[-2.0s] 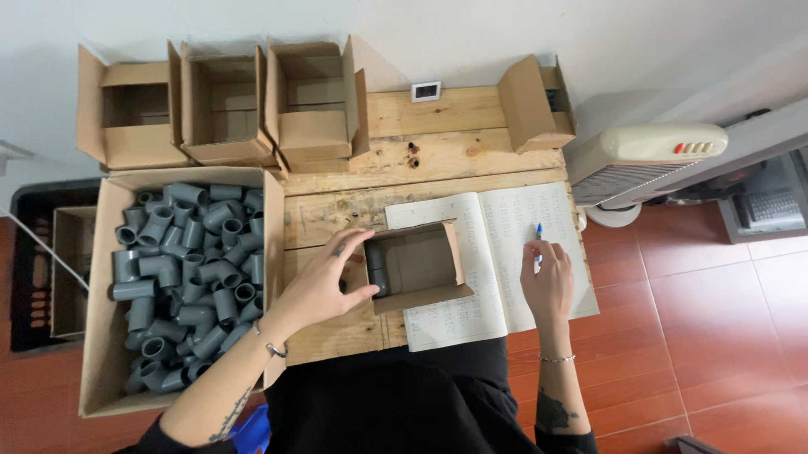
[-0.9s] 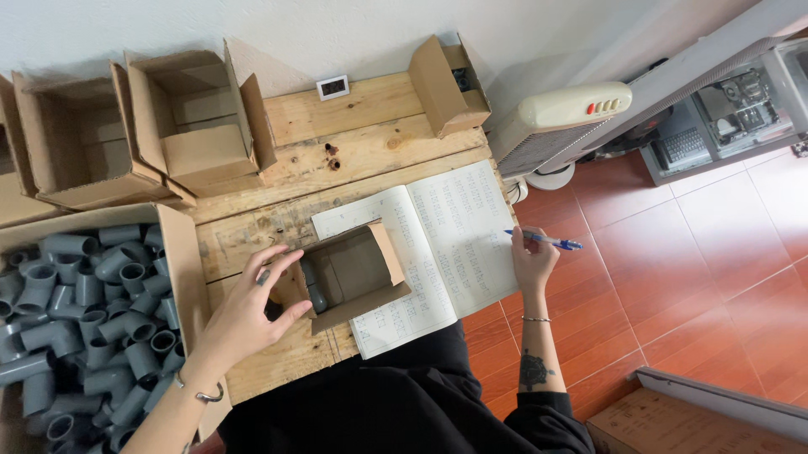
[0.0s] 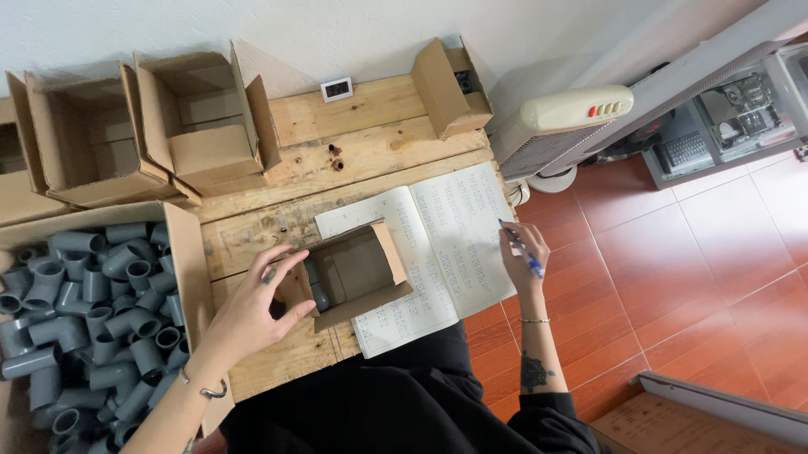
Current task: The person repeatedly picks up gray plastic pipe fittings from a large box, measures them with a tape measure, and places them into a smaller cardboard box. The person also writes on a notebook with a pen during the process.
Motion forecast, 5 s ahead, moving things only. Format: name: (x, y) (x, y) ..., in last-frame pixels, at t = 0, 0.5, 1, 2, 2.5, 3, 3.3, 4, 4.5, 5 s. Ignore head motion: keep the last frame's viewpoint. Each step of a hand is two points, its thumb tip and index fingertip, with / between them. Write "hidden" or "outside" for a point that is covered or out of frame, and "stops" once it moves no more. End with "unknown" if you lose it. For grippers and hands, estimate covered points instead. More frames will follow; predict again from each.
blue and white pen: (523, 250) (477, 247) stops
yellow and black tape measure: (276, 309) (276, 309) (276, 309) (276, 309) (276, 309) (275, 295) (281, 299) (305, 308) (308, 315) (307, 316)
gray plastic elbow fitting: hidden hidden hidden (88, 247) (276, 285) (322, 248) (326, 245) (332, 233) stops
left hand: (310, 307)/(307, 253) (310, 307)/(308, 253) (302, 295)/(301, 250) (102, 263)/(75, 233) (263, 282)/(275, 259) (292, 316)/(266, 284) (288, 322)/(267, 285) (295, 354)/(305, 276) stops
right hand: (502, 231)/(503, 224) (488, 232)/(478, 224) (472, 230)/(462, 220) (358, 259)/(340, 261) (281, 303)/(270, 271) (319, 253)/(312, 233) (324, 252)/(319, 224) stops

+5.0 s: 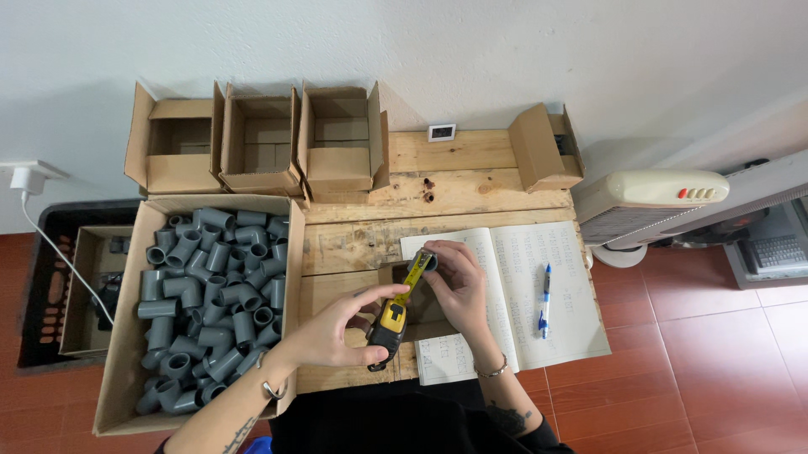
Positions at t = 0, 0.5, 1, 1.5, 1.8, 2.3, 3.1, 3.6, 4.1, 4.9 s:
right hand: (423, 269)/(427, 246) (424, 269)/(429, 246) (432, 261)/(430, 241) (432, 261)/(429, 241) (431, 261)/(428, 241) (432, 262)/(429, 241) (443, 256)/(432, 243) (444, 258)/(433, 244) (445, 259)/(434, 245) (433, 266)/(427, 245)

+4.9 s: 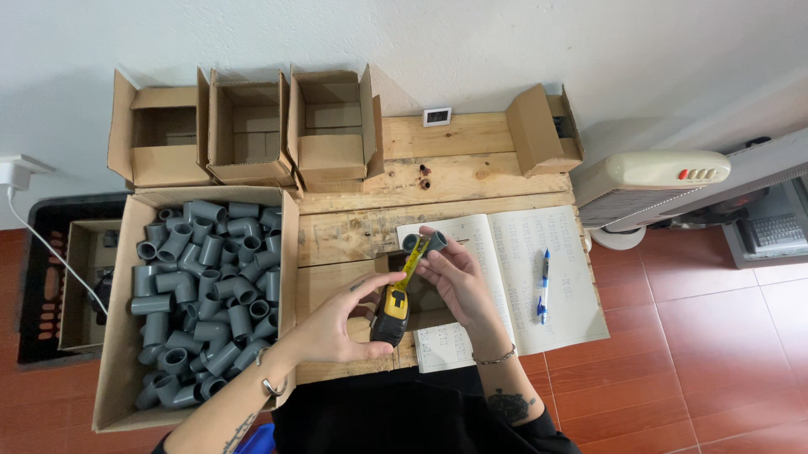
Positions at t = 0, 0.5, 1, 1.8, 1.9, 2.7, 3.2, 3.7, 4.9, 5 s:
left hand: (394, 355)/(403, 274) (393, 358)/(406, 277) (392, 358)/(404, 278) (393, 354)/(401, 269) (393, 352)/(398, 266) (400, 357)/(404, 267) (402, 358)/(405, 266) (401, 358)/(404, 267) (399, 371)/(409, 280) (398, 372)/(411, 281)
right hand: (431, 253)/(424, 232) (424, 260)/(418, 244) (425, 260)/(420, 246) (431, 256)/(428, 239) (431, 254)/(430, 237) (419, 263)/(428, 252) (419, 262)/(428, 251) (420, 261)/(427, 252) (446, 246)/(425, 245) (446, 247)/(424, 245)

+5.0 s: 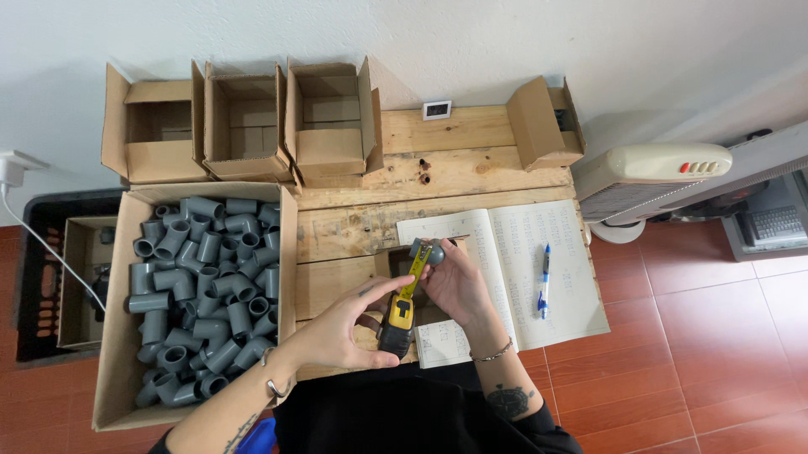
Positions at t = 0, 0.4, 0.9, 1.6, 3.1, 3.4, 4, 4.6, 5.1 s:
yellow and black tape measure: (398, 324) (397, 324) (398, 325) (398, 323) (343, 286) (338, 288) (326, 275) stops
gray plastic elbow fitting: (429, 252) (430, 251) (421, 241) (414, 240) (433, 262) (425, 267) (416, 287) (406, 295) (406, 293)
left hand: (399, 370)/(411, 278) (399, 369)/(411, 277) (400, 363)/(414, 277) (403, 359)/(413, 274) (345, 311)/(343, 278) (340, 313)/(342, 271) (388, 320)/(391, 276) stops
right hand: (446, 243)/(425, 241) (448, 241)/(422, 241) (446, 244)/(429, 243) (434, 251)/(426, 245) (454, 254)/(440, 252) (442, 262)/(429, 255) (412, 275)/(412, 270) (408, 288)/(408, 285) (529, 258)/(530, 245)

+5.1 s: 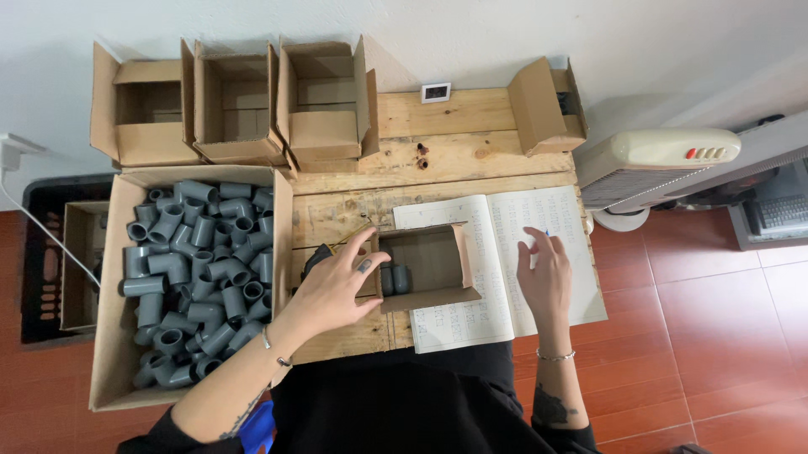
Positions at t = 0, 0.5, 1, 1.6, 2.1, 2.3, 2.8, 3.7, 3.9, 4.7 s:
blue and white pen: (545, 256) (577, 271) (635, 272) (630, 273) (576, 265) (554, 261) stops
gray plastic elbow fitting: hidden hidden hidden hidden hidden hidden hidden hidden (208, 212) (396, 246)
left hand: (378, 302)/(386, 260) (377, 304)/(388, 257) (381, 301)/(387, 259) (381, 301)/(388, 259) (382, 302)/(389, 259) (383, 303)/(388, 258) (384, 309)/(390, 244) (230, 223)/(223, 202) (233, 224)/(224, 207) (360, 277)/(355, 218)
right hand: (526, 244)/(527, 231) (584, 256)/(578, 236) (599, 261)/(597, 257) (599, 263)/(594, 264) (570, 246)/(569, 237) (566, 245)/(558, 233) (565, 246)/(553, 233) (438, 266)/(424, 267) (439, 268)/(424, 269) (393, 257)/(392, 231)

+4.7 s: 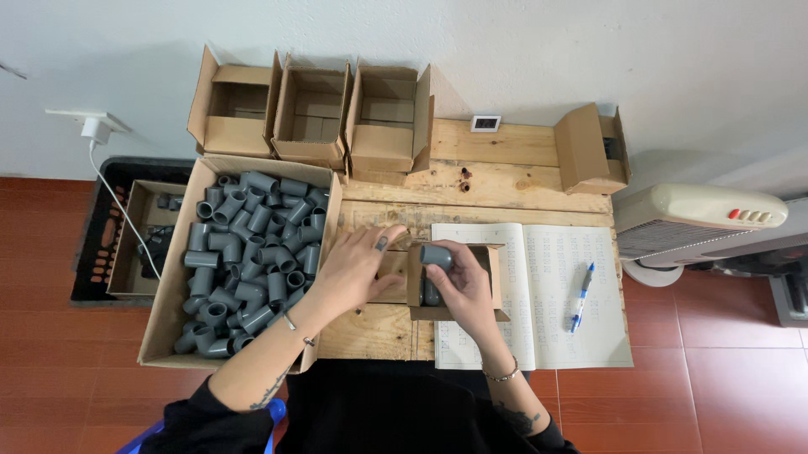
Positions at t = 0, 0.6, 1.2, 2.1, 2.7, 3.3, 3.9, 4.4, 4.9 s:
yellow and black tape measure: (368, 261) (373, 261) (419, 306) stops
gray plastic elbow fitting: (436, 257) (462, 250) (464, 243) (464, 244) (464, 245) (467, 238) stops
left hand: (397, 282)/(402, 226) (384, 286)/(383, 241) (420, 339)/(435, 270) (422, 344)/(438, 271) stops
right hand: (432, 267)/(434, 243) (458, 256)/(464, 238) (461, 250)/(465, 228) (459, 249)/(461, 231) (460, 249)/(461, 231) (468, 244)/(464, 228) (466, 246)/(463, 229) (465, 246)/(462, 229) (480, 242)/(468, 231)

